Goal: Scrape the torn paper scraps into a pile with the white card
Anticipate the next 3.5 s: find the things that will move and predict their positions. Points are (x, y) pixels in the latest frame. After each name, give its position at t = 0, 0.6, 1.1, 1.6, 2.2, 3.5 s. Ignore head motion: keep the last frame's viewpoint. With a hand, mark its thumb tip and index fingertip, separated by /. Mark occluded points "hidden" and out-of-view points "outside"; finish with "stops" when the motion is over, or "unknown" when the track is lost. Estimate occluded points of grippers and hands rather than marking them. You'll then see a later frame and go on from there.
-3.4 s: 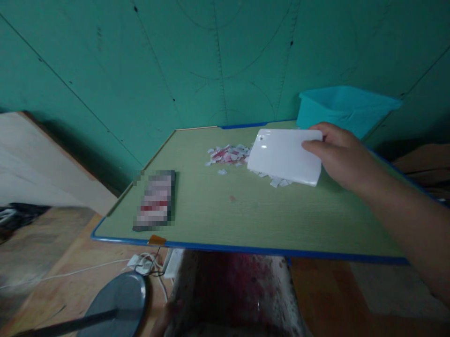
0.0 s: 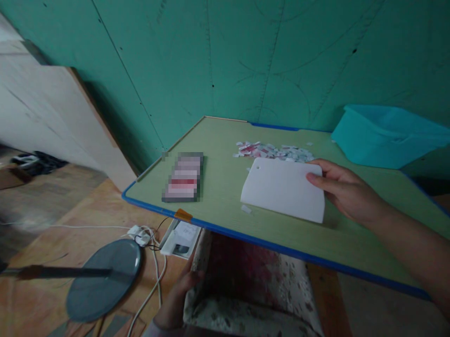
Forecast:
white card: (283, 189) (289, 200) (298, 194) (300, 195) (294, 197) (301, 199)
small white paper scrap: (246, 209) (246, 209) (246, 209) (246, 209) (247, 219) (244, 232)
left hand: (200, 274)/(199, 256) (200, 271)/(197, 254) (201, 268)/(204, 252) (205, 268)/(211, 260) (205, 268)/(210, 260) (201, 266)/(198, 271)
right hand: (303, 175)/(300, 174) (305, 183)/(301, 184) (311, 175)/(308, 176) (314, 177)/(310, 175) (308, 181)/(306, 181) (317, 181)/(314, 179)

